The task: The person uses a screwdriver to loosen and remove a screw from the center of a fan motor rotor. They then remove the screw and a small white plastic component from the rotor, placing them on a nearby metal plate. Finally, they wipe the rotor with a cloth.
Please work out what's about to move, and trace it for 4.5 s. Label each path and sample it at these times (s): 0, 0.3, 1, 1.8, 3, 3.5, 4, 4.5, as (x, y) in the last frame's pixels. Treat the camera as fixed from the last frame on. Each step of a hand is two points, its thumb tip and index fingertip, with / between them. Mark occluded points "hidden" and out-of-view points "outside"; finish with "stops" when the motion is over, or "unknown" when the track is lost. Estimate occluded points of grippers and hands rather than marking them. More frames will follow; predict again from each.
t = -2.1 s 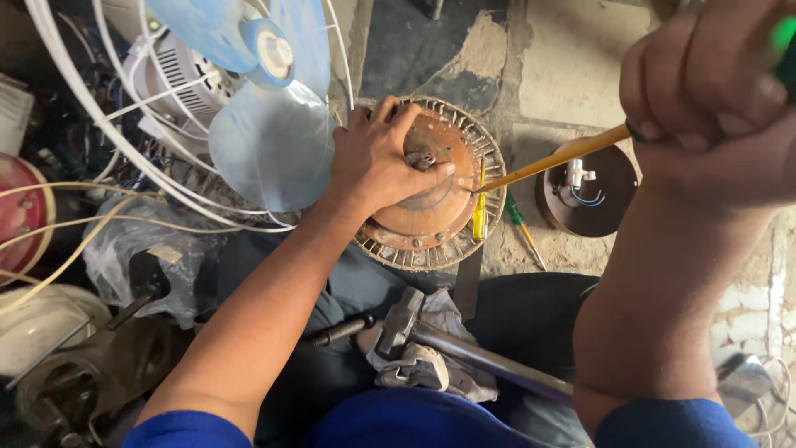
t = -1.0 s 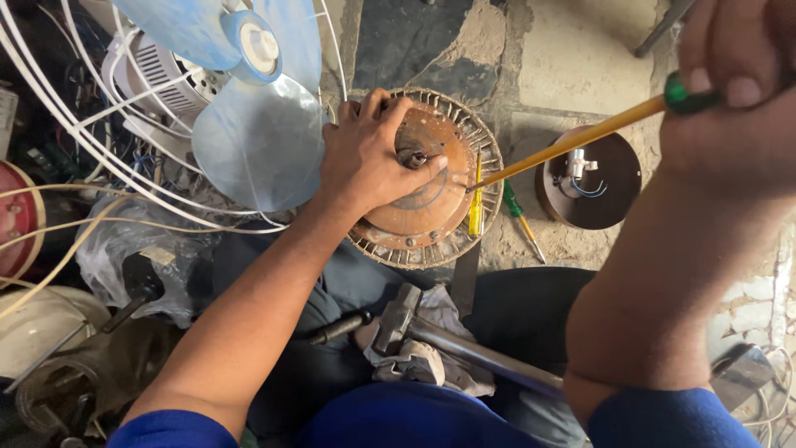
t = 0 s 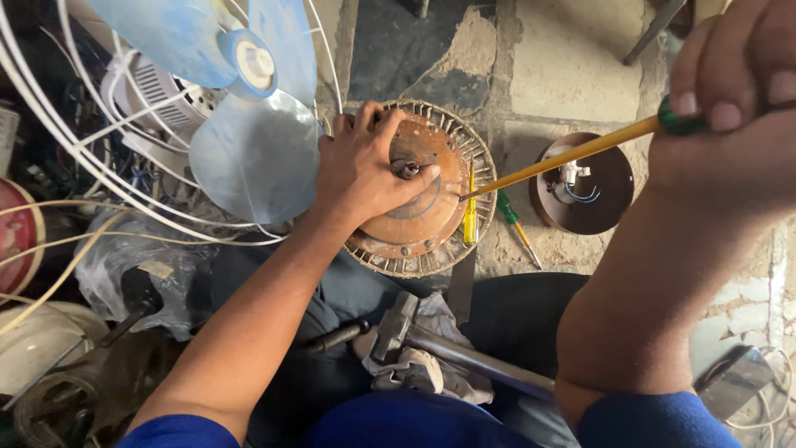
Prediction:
long yellow screwdriver with green handle: (628, 133) (640, 142) (736, 148) (744, 156) (685, 162) (658, 102) (630, 98) (622, 93)
left hand: (433, 179)/(405, 118) (430, 180)/(404, 120) (417, 175)/(394, 166) (400, 179)/(409, 159) (428, 169)/(367, 112) (421, 171)/(365, 116) stops
right hand: outside/(739, 109) outside/(742, 99) outside outside outside outside/(795, 44) outside outside

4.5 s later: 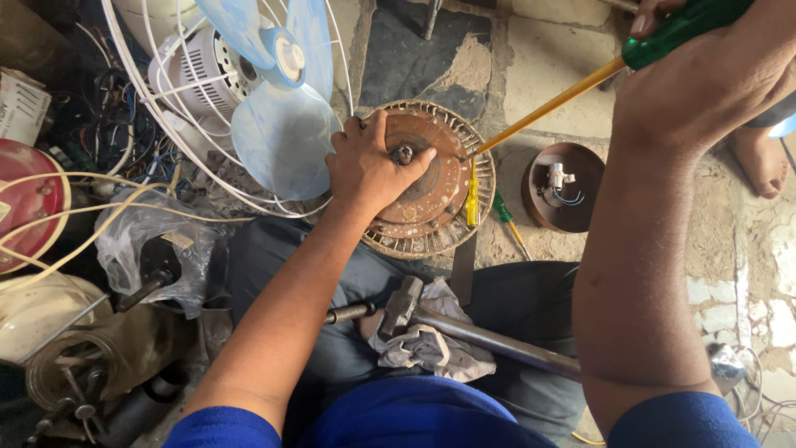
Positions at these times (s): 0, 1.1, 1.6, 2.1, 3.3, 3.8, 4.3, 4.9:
long yellow screwdriver with green handle: (602, 73) (576, 60) (617, 69) (704, 130) (755, 169) (749, 165) (663, 126) (627, 106)
round rusty brown fan motor: (405, 172) (407, 171) (407, 168) (412, 172) (421, 178) (416, 173) stops
left hand: (429, 159)/(381, 111) (437, 156)/(385, 108) (436, 155)/(389, 110) (433, 153)/(410, 142) (438, 170)/(410, 128) (440, 160)/(393, 113) (430, 145)/(392, 106) (430, 147)/(393, 106)
right hand: outside outside/(693, 14) outside/(724, 8) outside/(782, 69) outside outside outside/(773, 78) outside/(743, 48)

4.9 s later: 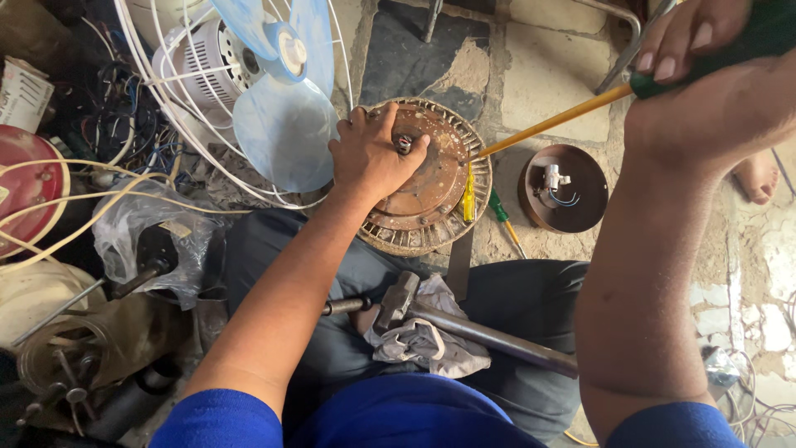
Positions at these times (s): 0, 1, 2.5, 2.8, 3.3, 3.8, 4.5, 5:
long yellow screwdriver with green handle: (609, 97) (578, 81) (527, 193) (503, 189) stops
round rusty brown fan motor: (405, 167) (405, 166) (417, 175) (410, 171) (390, 150) (397, 153) (419, 154) (391, 158)
left hand: (425, 144)/(390, 104) (427, 144)/(393, 104) (414, 152)/(425, 133) (419, 153)/(418, 140) (347, 137)/(334, 147) (356, 146)/(365, 141) (353, 227)/(359, 220) (346, 148)/(354, 132)
right hand: (792, 24)/(718, 44) outside (535, 220)/(536, 209) (523, 210)/(532, 198) (407, 93)/(384, 99) (441, 49)/(426, 92) (500, 37)/(469, 87) (444, 74)/(425, 112)

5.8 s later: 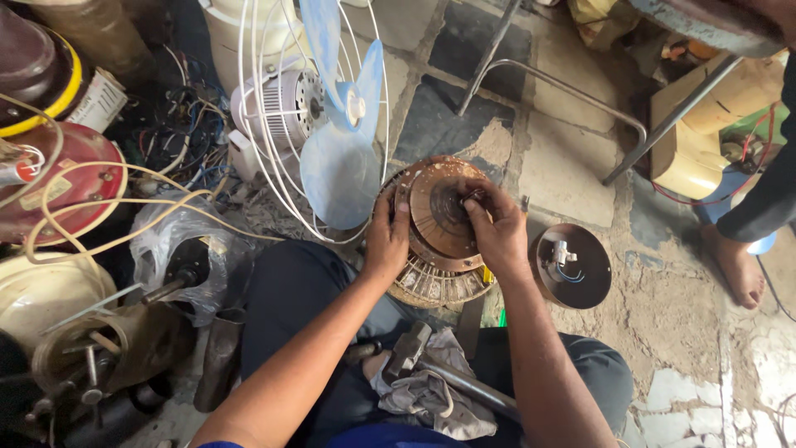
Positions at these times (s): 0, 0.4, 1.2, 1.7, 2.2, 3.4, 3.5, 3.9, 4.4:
round rusty brown fan motor: (445, 213) (451, 216) (469, 222) (471, 221) (474, 227) (479, 227) (478, 227) (467, 226) (475, 229)
left hand: (403, 202)/(398, 182) (406, 226)/(396, 191) (489, 203)/(486, 187) (487, 196)/(483, 187) (508, 213)/(496, 201) (483, 207)/(476, 190) (495, 204)/(487, 187) (493, 206)/(489, 202) (482, 211)/(485, 191)
right hand: (469, 207)/(472, 185) (458, 194)/(483, 204) (622, 273)/(609, 270) (603, 270)/(595, 264) (586, 272)/(582, 267) (573, 273)/(569, 270) (574, 273)/(571, 270) (597, 273)/(595, 270) (604, 276)/(604, 271)

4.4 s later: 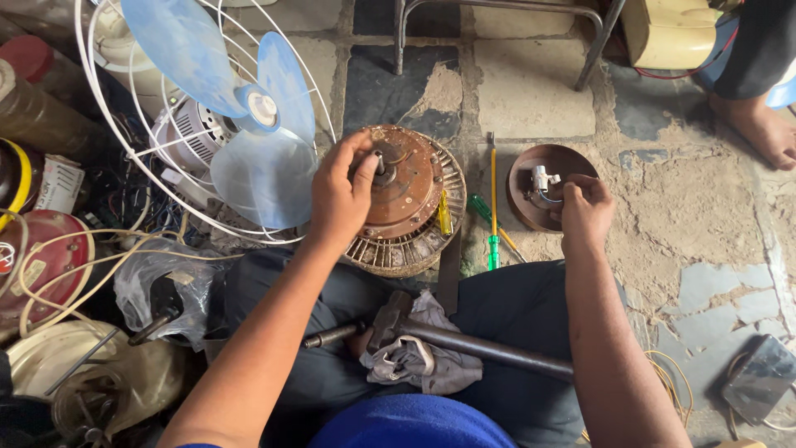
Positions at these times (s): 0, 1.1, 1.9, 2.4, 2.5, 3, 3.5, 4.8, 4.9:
round rusty brown fan motor: (384, 182) (375, 173) (372, 170) stops
cylindrical capacitor with blue wires: (540, 178) (540, 178) (546, 148) (463, 150) (454, 150) (441, 155) (432, 151) (238, 154) (239, 155)
small white plastic connector: (553, 179) (553, 179) (559, 148) (485, 168) (467, 168) (454, 168) (453, 169) (263, 166) (265, 166)
left hand: (380, 161)/(375, 141) (375, 149)/(365, 142) (385, 157)/(367, 166) (450, 165)/(463, 148) (444, 167)/(464, 156) (438, 179)/(455, 170) (421, 166)/(438, 163) (218, 176)/(247, 158) (220, 178)/(247, 160)
right hand: (567, 184)/(567, 179) (570, 182)/(565, 170) (548, 155)/(564, 138) (471, 177)/(510, 122) (454, 179)/(493, 121) (435, 182)/(479, 120) (431, 183)/(475, 124) (268, 188)/(271, 169) (270, 188)/(273, 166)

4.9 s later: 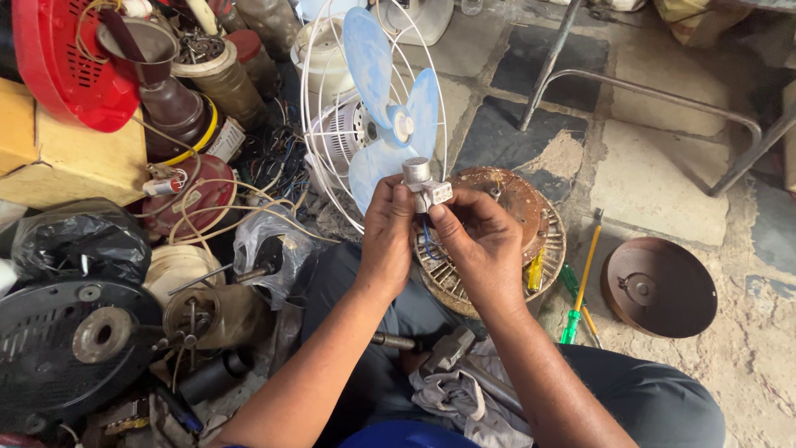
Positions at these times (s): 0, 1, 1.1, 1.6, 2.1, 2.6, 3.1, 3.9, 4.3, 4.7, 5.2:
cylindrical capacitor with blue wires: (418, 177) (462, 249) (463, 250) (467, 261) (504, 291) (552, 287) (512, 304) (509, 340) (472, 342) (481, 340) (462, 329)
small white plastic connector: (439, 193) (648, 254) (660, 268) (668, 281) (675, 294) stops
crumpled light grey cloth: (470, 401) (470, 401) (470, 401) (470, 401) (470, 401) (477, 401) (481, 368) (483, 381) (459, 362) (465, 334) (479, 346)
left hand: (400, 190)/(419, 182) (447, 251)/(474, 232) (450, 251)/(476, 232) (468, 258)/(470, 244) (497, 298)/(491, 278) (463, 409)/(444, 398) (504, 337)/(508, 298) (515, 351)/(525, 325) (492, 310)/(488, 314) (485, 289)/(482, 283) (484, 290)/(484, 278)
right hand: (438, 211)/(442, 194) (672, 261)/(667, 261) (678, 273)/(676, 275) (644, 276)/(654, 267) (506, 324)/(520, 278) (562, 308)/(574, 286) (513, 318)/(523, 306) (523, 333)/(541, 302) (507, 334)/(527, 305) (495, 340)/(511, 306) outside

